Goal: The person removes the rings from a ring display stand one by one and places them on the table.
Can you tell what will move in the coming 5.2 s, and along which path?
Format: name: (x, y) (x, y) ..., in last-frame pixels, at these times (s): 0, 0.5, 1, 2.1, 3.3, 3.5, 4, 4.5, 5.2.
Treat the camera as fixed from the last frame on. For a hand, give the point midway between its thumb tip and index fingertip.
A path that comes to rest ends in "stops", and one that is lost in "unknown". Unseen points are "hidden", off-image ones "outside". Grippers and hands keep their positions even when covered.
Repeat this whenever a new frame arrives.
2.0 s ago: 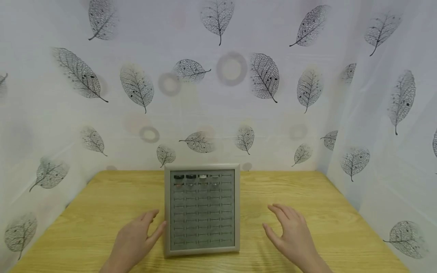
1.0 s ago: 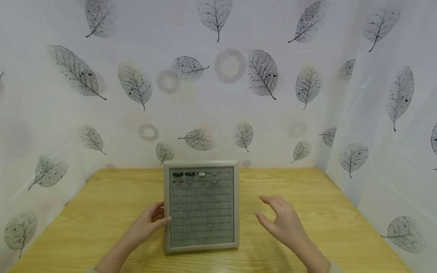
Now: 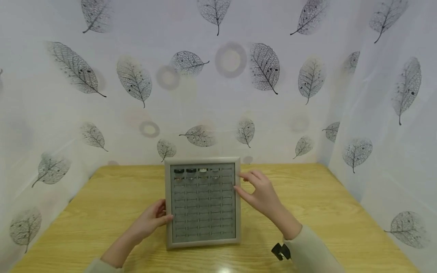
thin silver ring: (216, 170) (216, 170) (216, 170) (216, 170) (216, 171) (217, 171) (225, 173) (238, 179) (255, 188)
right hand: (236, 183) (224, 175) (218, 171) (215, 170) (216, 171) (217, 171) (226, 174) (240, 180) (257, 190)

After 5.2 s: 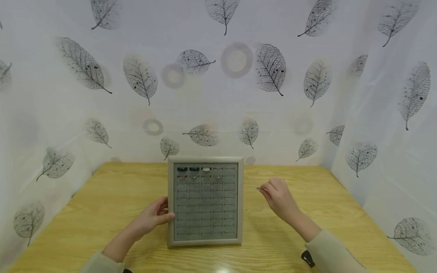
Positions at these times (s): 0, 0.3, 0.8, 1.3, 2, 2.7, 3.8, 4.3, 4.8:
thin silver ring: (258, 189) (259, 193) (261, 204) (261, 209) stops
right hand: (260, 191) (261, 195) (260, 205) (260, 210) (261, 213) (253, 195) (219, 180) stops

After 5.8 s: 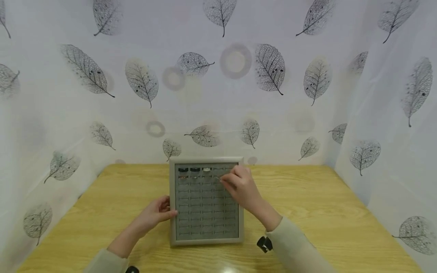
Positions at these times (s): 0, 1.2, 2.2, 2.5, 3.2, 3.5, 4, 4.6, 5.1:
silver ring with small stone: (221, 180) (256, 198) (271, 205) (273, 208) stops
right hand: (220, 181) (256, 199) (271, 206) (272, 208) (272, 213) (272, 213) (272, 212) (270, 207) (263, 201)

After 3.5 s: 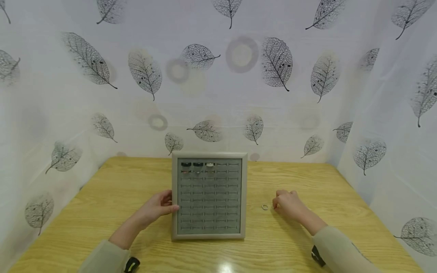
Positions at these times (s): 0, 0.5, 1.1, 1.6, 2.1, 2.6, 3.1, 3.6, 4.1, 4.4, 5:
right hand: (274, 210) (274, 210) (273, 205) (266, 199) (247, 190) (230, 181) (217, 171) (211, 166) stops

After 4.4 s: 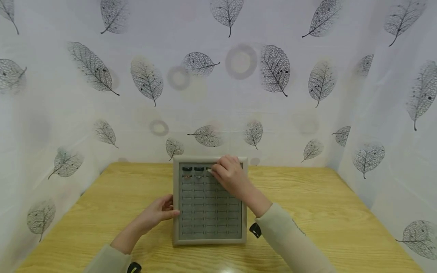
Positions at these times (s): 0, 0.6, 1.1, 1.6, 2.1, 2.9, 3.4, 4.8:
gold ring with white stone: (210, 170) (211, 171) (211, 171) (213, 174) (225, 180) (253, 192) (259, 199) (269, 217)
right hand: (210, 171) (211, 172) (212, 172) (214, 175) (226, 183) (254, 195) (261, 203) (269, 220)

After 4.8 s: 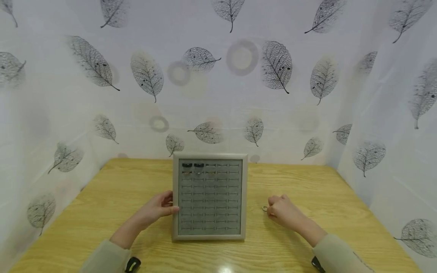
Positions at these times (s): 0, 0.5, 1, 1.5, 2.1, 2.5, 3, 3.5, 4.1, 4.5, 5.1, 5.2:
right hand: (268, 217) (271, 220) (269, 219) (267, 206) (253, 193) (236, 186) (218, 178) (213, 175) stops

